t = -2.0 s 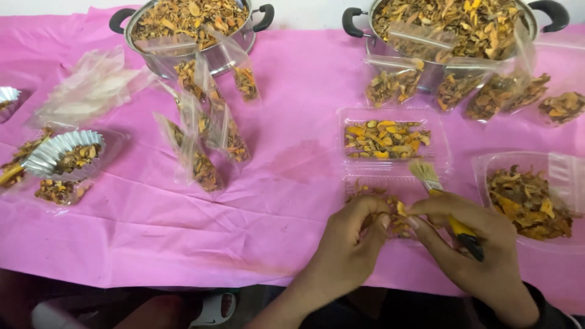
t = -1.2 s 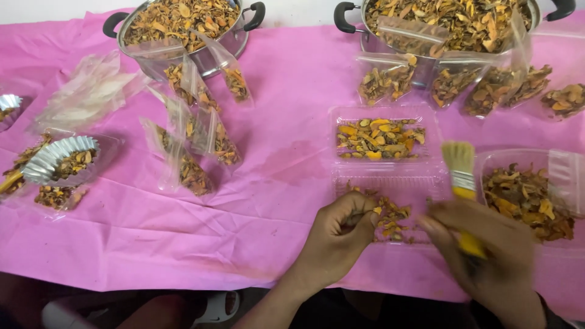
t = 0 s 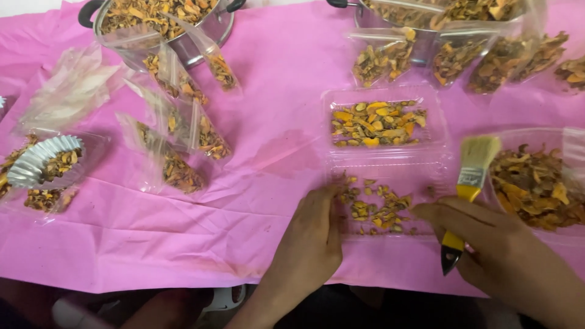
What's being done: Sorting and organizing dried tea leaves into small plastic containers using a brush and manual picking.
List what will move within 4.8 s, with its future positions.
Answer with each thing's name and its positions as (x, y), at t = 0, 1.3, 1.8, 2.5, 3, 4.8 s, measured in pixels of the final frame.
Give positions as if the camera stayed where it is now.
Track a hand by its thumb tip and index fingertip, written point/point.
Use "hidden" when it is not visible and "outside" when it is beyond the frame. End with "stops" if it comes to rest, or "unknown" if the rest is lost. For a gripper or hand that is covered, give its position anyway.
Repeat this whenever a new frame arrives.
yellow-handled brush: (464, 199) (444, 203) (453, 210) (516, 209) (466, 238) (509, 181)
dried orange leaf piece: hidden hidden (403, 226) (373, 204) (377, 204) hidden
left hand: (331, 216)/(342, 191) (349, 215)/(355, 210) (399, 224)/(407, 228) (371, 209)/(358, 218) (373, 210)/(362, 223) (340, 212)/(333, 183)
right hand: (469, 254)/(414, 213) (408, 223)/(404, 212) (416, 240)/(407, 227) (548, 253)/(504, 207) (482, 257)/(456, 249) (468, 218)/(425, 197)

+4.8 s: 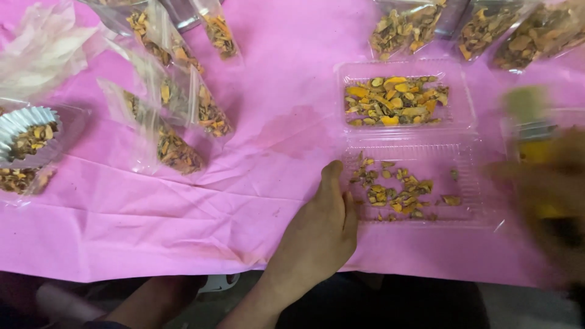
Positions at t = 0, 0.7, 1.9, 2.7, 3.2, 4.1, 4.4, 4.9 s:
yellow-handled brush: (539, 164) (400, 175) (489, 238) (499, 236) (428, 207) (486, 265) (497, 227) (441, 199)
dried orange leaf piece: hidden hidden hidden (383, 190) (387, 206) (399, 214) (414, 210) hidden
left hand: (351, 198)/(342, 166) (346, 210)/(341, 169) (375, 202)/(371, 207) (374, 202)/(372, 209) (377, 205)/(379, 224) (393, 219)/(408, 206) (405, 223)/(412, 219) (361, 193)/(365, 181)
right hand: (488, 203)/(445, 182) (414, 211)/(377, 201) (492, 235)/(469, 211) (521, 236)/(472, 212) (400, 217)/(396, 202) (479, 258)/(457, 248) (462, 224)/(446, 199) outside

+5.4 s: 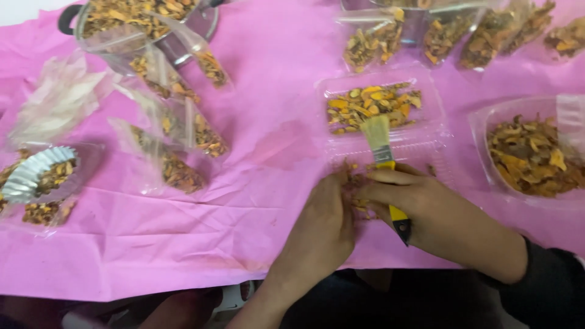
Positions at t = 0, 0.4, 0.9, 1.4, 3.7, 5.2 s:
yellow-handled brush: (388, 177) (397, 171) (442, 167) (458, 235) outside (396, 185)
left hand: (352, 207)/(353, 176) (358, 205)/(362, 208) (354, 211)/(345, 223) (350, 202)/(346, 216) (347, 193)/(348, 172) (359, 202)/(363, 212)
right hand: (378, 209)/(353, 203) (370, 198)/(369, 199) (433, 177)/(407, 153) (483, 247)/(452, 212) (570, 105)/(551, 103) (367, 209)/(357, 192)

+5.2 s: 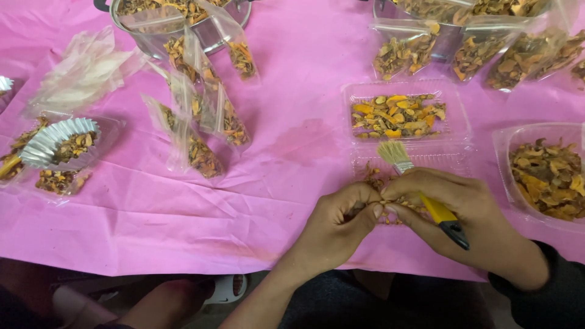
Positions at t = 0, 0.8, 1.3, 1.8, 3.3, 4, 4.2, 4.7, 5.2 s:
yellow-handled brush: (424, 194) (441, 264) (452, 255) (443, 230) (445, 267) (518, 203) outside (468, 184) (473, 224)
left hand: (382, 207)/(386, 216) (371, 200)/(365, 219) (380, 211)/(374, 226) (378, 209)/(371, 223) (370, 212)/(361, 223) (373, 213)/(372, 214) (369, 207)/(371, 199) (377, 216)/(375, 217) (421, 205)/(422, 212)
right hand: (391, 214)/(383, 196) (472, 285)/(431, 240) (455, 282)/(447, 247) (429, 248)/(408, 221) (445, 262)/(427, 244) (480, 187)/(467, 181) (582, 141)/(574, 144) (431, 214)/(430, 197) (433, 245)/(423, 224)

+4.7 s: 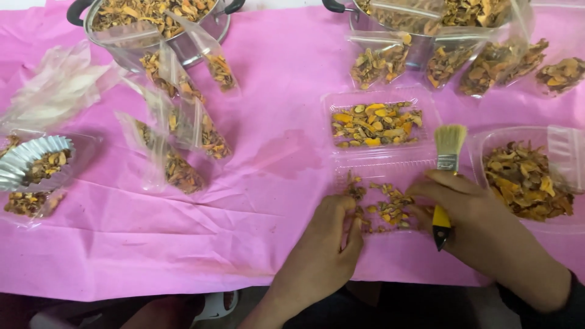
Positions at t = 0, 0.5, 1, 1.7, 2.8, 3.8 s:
yellow-handled brush: (444, 187) (449, 227) (465, 239) (519, 237) (443, 235) (464, 232)
dried orange leaf piece: hidden (399, 223) (409, 229) (387, 195) (396, 235) (418, 237)
left hand: (358, 224)/(356, 225) (398, 212)/(400, 218) (400, 225)/(403, 236) (384, 203)/(391, 203) (391, 245)/(398, 227) (415, 242)/(412, 246)
right hand: (411, 218)/(409, 201) (413, 250)/(401, 229) (421, 236)/(416, 233) outside/(492, 209) (404, 246)/(401, 236) (424, 247)/(425, 240)

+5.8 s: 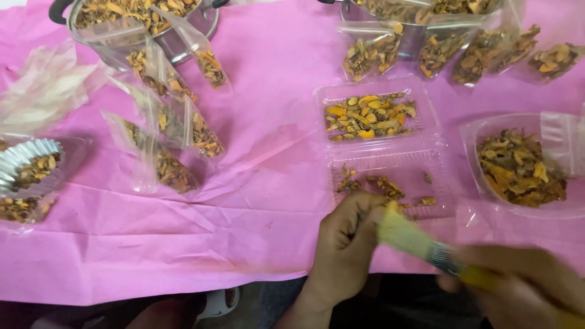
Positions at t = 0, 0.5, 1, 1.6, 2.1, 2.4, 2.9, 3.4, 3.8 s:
yellow-handled brush: (475, 274) (496, 200) (482, 168) (372, 190) (402, 188) (404, 187) (436, 258) (430, 222) (419, 206)
dried orange leaf piece: hidden hidden hidden hidden (367, 202) (371, 202) (375, 206) (380, 211) (371, 210)
left hand: (381, 212)/(383, 223) (387, 211)/(382, 195) (336, 193)/(325, 180) (337, 193)/(329, 181) (362, 211)/(369, 203) (365, 213)/(372, 203) (371, 218)/(377, 207) (372, 217)/(370, 229) (364, 218)/(364, 232)
right hand: (492, 257)/(469, 278) (452, 194)/(455, 184) (455, 200)/(446, 168) (389, 218)/(357, 218) (380, 210)/(366, 200) (382, 208)/(371, 200) (453, 287)/(421, 255) (411, 226)/(401, 211) (404, 226)/(387, 202)

